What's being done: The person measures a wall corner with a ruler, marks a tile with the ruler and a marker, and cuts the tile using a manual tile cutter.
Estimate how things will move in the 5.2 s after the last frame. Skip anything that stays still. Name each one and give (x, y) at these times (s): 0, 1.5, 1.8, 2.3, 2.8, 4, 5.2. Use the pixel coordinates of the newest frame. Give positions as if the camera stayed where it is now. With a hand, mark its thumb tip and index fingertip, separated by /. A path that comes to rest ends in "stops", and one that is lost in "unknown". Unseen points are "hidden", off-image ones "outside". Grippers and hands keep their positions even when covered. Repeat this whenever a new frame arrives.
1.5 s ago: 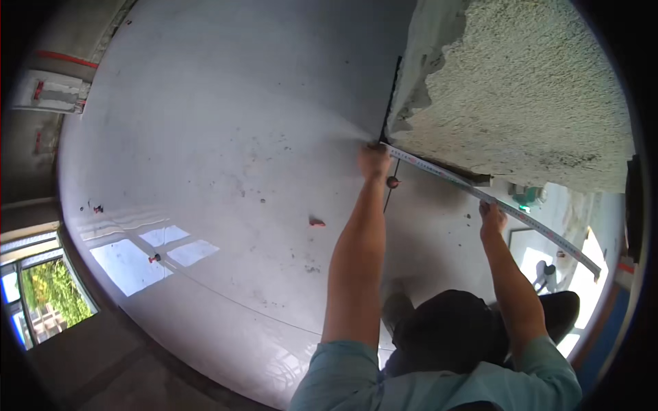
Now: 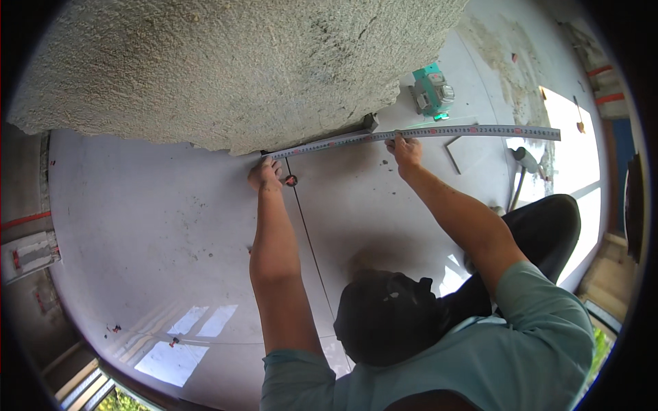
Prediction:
steel ruler: (411, 134) (402, 133) (404, 134) (408, 133) (407, 134) (478, 80) hidden
left hand: (269, 155)/(270, 158) (272, 154)/(277, 159) (274, 153)/(277, 159) (267, 157)/(272, 162) (266, 158)/(271, 164) (442, 320)/(412, 275) unknown
right hand: (396, 132)/(392, 135) (401, 130)/(399, 131) (402, 130)/(399, 131) (396, 131)/(393, 133) (394, 131)/(391, 134) (472, 91)/(463, 95) unknown

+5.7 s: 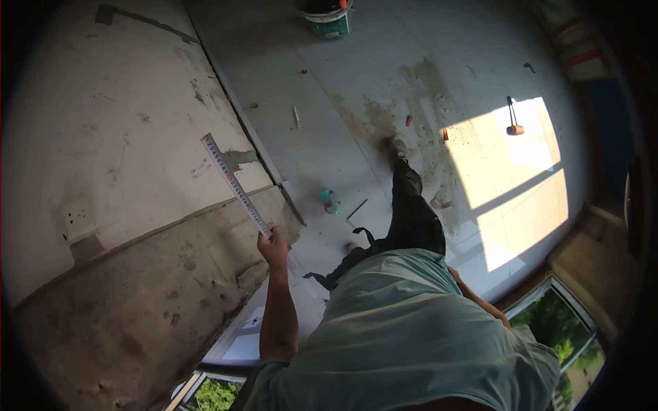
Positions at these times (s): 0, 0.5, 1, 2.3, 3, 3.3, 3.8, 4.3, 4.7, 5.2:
steel ruler: (262, 228) (295, 231) (299, 126) (186, 74) outside (178, 7) outside outside outside outside
white marker with red cap: (296, 117) (296, 117) hidden hidden outside outside outside hidden hidden hidden
green and white bucket: (329, 16) (329, 16) (329, 16) outside hidden hidden hidden hidden hidden hidden
left hand: (273, 230)/(275, 229) (300, 231)/(303, 236) (303, 130)/(298, 134) (201, 67)/(204, 70) outside (183, 7)/(182, 10) outside outside outside outside
right hand: (435, 277)/(436, 277) (447, 197)/(449, 199) (453, 184)/(449, 192) outside outside outside outside outside outside outside

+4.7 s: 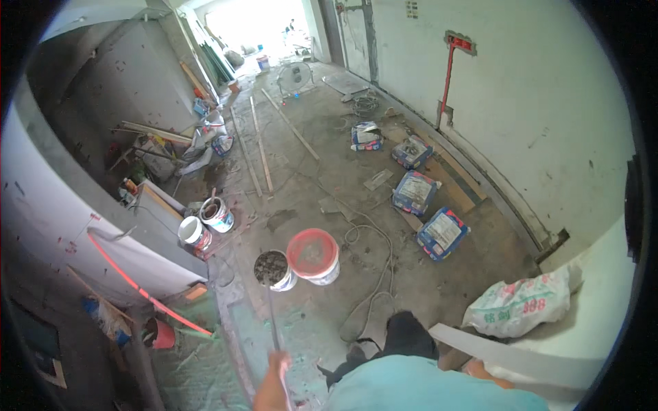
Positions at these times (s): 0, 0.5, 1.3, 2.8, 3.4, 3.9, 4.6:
steel ruler: (277, 347) (266, 268) (226, 111) hidden (231, 60) (240, 72) (256, 42)
left hand: (281, 353)/(283, 355) (277, 274)/(276, 277) (231, 112)/(231, 113) (226, 99)/(226, 99) (234, 60)/(233, 61) (239, 71)/(238, 72) (257, 43)/(257, 43)
right hand: (465, 355)/(462, 358) (429, 218)/(428, 220) (354, 147)/(353, 146) (267, 67)/(268, 68) (277, 80)/(276, 80) (274, 50)/(274, 51) (281, 53)/(281, 54)

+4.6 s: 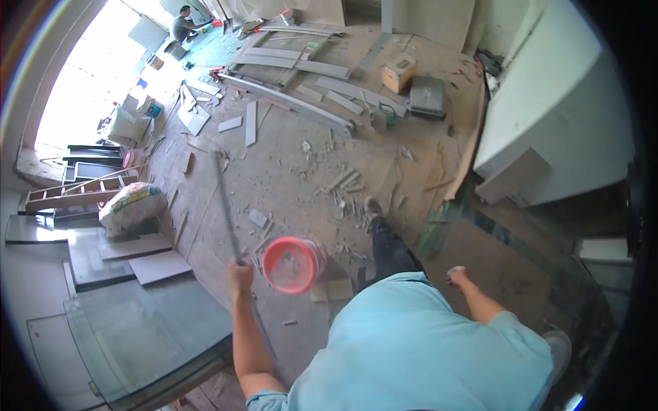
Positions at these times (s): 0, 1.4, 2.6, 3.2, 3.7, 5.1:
steel ruler: (239, 262) (209, 165) (230, 143) (231, 153) stops
left hand: (250, 262)/(248, 260) (206, 165)/(207, 166) (232, 141)/(233, 143) (233, 155)/(233, 155) stops
right hand: (448, 272)/(447, 273) (243, 99)/(246, 102) (242, 127)/(240, 123) (261, 102)/(261, 103) (264, 103)/(264, 104) (300, 59)/(306, 49)

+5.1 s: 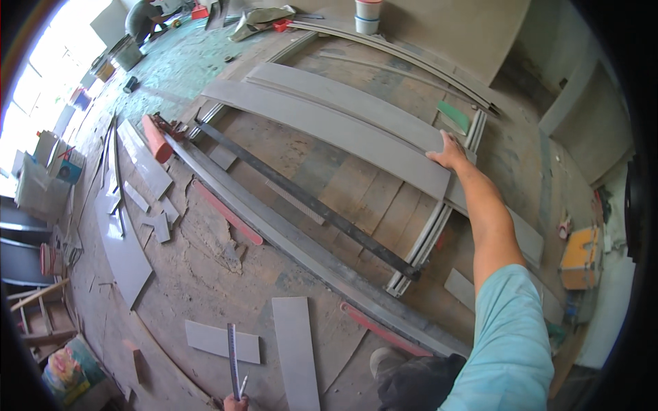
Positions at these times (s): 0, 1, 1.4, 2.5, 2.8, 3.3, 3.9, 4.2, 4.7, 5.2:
steel ruler: (234, 378) (226, 387) (223, 410) outside outside outside outside outside outside outside
white marker with red cap: (243, 388) (232, 391) (228, 408) outside outside outside outside (229, 405) (240, 408) outside
long grey tile strip: (355, 100) (373, 146) (362, 133) (262, 374) (291, 379) (298, 359) (308, 346) stops
left hand: (244, 397)/(245, 401) (237, 401)/(235, 405) outside outside outside outside outside outside outside outside
right hand: (430, 156)/(446, 129) (415, 221)/(432, 184) (386, 185)/(397, 150) (282, 402)/(240, 396) (293, 393)/(258, 399) (294, 351)/(263, 364) outside (223, 404)/(232, 404) (237, 410)/(246, 407) (279, 402)/(273, 402)

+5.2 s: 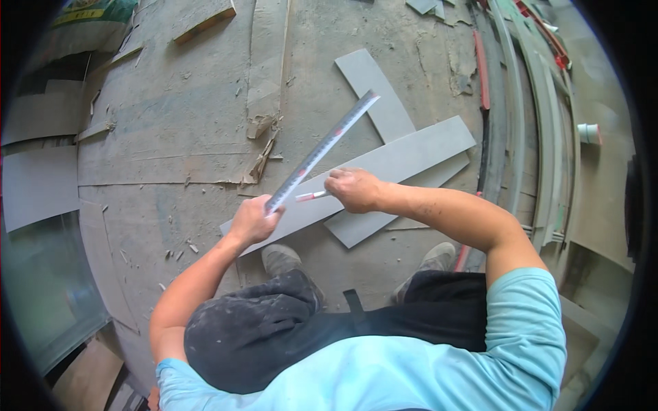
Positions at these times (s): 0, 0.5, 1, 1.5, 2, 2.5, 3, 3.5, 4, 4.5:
steel ruler: (276, 201) (231, 225) (221, 235) (225, 233) (227, 232) (227, 229) (229, 225) (227, 227) (226, 228) (238, 261)
white marker with red cap: (317, 194) (351, 141) (324, 164) (319, 168) (340, 158) (336, 160) (362, 137) (356, 176) (350, 180) (370, 216)
left hand: (284, 206)/(276, 209) (238, 229)/(228, 229) (220, 235)/(221, 234) (225, 233)/(228, 232) (225, 232)/(228, 232) (224, 230)/(226, 230) (223, 227)/(225, 229) (220, 229)/(223, 232) (221, 229)/(223, 232) (234, 260)/(235, 263)
right hand: (345, 192)/(336, 187) (349, 162)/(350, 162) (324, 181)/(331, 184) (322, 183)/(328, 186) (339, 176)/(345, 179) (337, 174)/(345, 177) (339, 156)/(350, 163) (343, 177)/(342, 171) (340, 181)/(338, 175) (359, 216)/(357, 210)

